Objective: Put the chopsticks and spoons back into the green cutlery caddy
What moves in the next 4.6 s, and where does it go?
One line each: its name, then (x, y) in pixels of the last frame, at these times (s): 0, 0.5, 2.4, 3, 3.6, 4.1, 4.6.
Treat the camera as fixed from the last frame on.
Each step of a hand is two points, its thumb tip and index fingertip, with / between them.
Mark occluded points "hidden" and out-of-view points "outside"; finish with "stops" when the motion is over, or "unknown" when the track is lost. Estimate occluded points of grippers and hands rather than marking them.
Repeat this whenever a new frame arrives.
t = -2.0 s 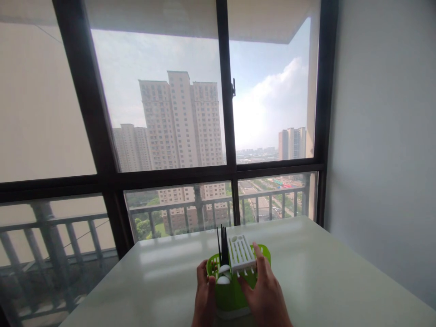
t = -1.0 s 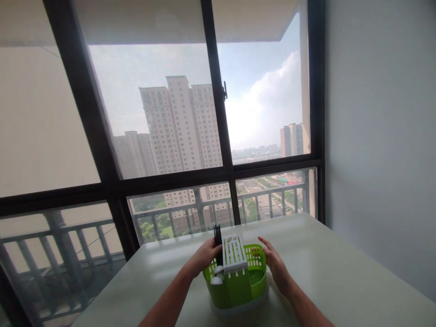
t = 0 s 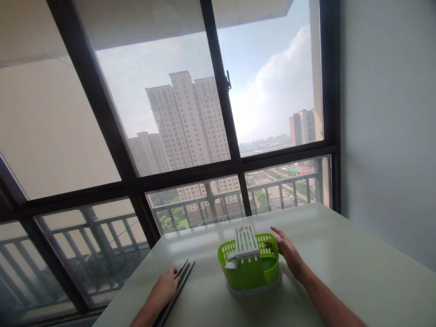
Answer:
green cutlery caddy: (249, 262) (249, 262) (249, 262) (249, 262) (249, 254) (229, 235) (169, 232)
bunch of white spoons: (231, 264) (231, 264) hidden (152, 294) stops
right hand: (276, 235)/(271, 228) (275, 236)/(271, 228) (275, 237)/(271, 229) (274, 236)/(269, 229) (272, 235)/(269, 229) (269, 241)/(270, 234) (267, 246)/(269, 236)

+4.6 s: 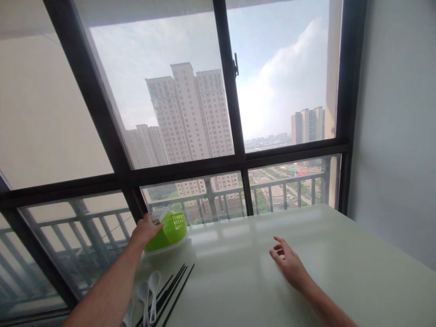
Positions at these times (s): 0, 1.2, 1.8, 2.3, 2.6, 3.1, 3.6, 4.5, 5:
left hand: (164, 222)/(150, 215) (277, 302)/(275, 272) (277, 300)/(274, 273) (278, 300)/(274, 273) (278, 301)/(275, 273) (277, 301)/(274, 273) (278, 300)/(275, 273) (268, 295)/(267, 274) (179, 305)/(174, 290)
right hand: (272, 250)/(273, 239) (252, 304)/(239, 277) (256, 305)/(241, 279) (256, 305)/(240, 279) (256, 306)/(240, 279) (256, 306)/(240, 280) (256, 306)/(240, 280) (258, 304)/(243, 281) (259, 305)/(247, 284)

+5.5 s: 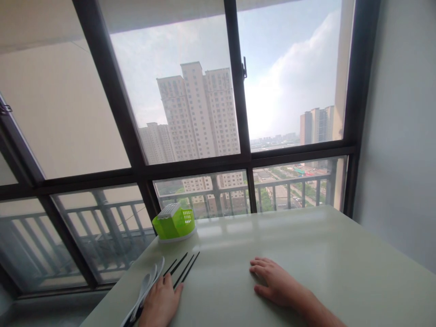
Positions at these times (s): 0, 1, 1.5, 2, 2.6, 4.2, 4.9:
bunch of black chopsticks: (170, 283) (231, 279) (235, 281) (237, 278) (236, 279) (259, 257) (325, 283)
left hand: (177, 284)/(169, 278) (235, 281)/(237, 266) (223, 292)/(223, 284) (224, 285)/(227, 279) (224, 287)/(228, 281) (265, 271)/(269, 271) (278, 293)/(278, 296)
right hand: (259, 291)/(249, 273) (258, 287)/(250, 273) (258, 274)/(256, 269) (259, 274)/(258, 271) (259, 274)/(257, 271) (249, 259)/(252, 259) (318, 273)/(322, 277)

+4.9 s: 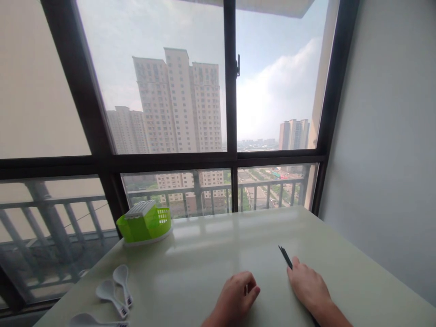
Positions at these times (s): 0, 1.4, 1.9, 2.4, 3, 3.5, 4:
bunch of white spoons: (111, 299) hidden hidden (212, 290) (238, 271) (240, 257) (235, 253)
right hand: (291, 268)/(293, 271) (233, 279)/(234, 282) (234, 281)/(234, 282) (228, 268)/(224, 288) (236, 280)/(230, 275) (237, 265)/(233, 252) (236, 269)/(231, 257)

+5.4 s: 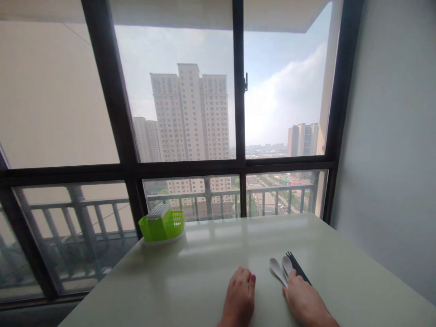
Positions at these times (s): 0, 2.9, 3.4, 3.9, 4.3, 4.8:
green cutlery caddy: (163, 225) (241, 222) stops
left hand: (253, 275)/(255, 285) (245, 227)/(235, 211) unknown

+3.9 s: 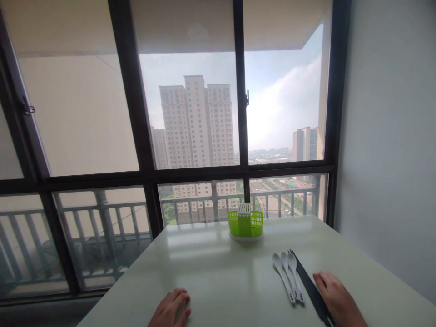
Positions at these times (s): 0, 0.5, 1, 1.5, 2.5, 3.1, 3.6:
green cutlery caddy: (246, 223) (246, 223) (246, 223) (246, 223) (246, 223) (244, 222) (259, 222)
left hand: (188, 309)/(191, 301) (217, 287)/(218, 291) (240, 282)/(236, 290) (239, 283)/(235, 290) (238, 277)/(236, 283) (231, 227)/(225, 214) (246, 229)/(245, 214)
right hand: (315, 275)/(315, 286) (307, 275)/(311, 277) (303, 271)/(308, 270) unknown

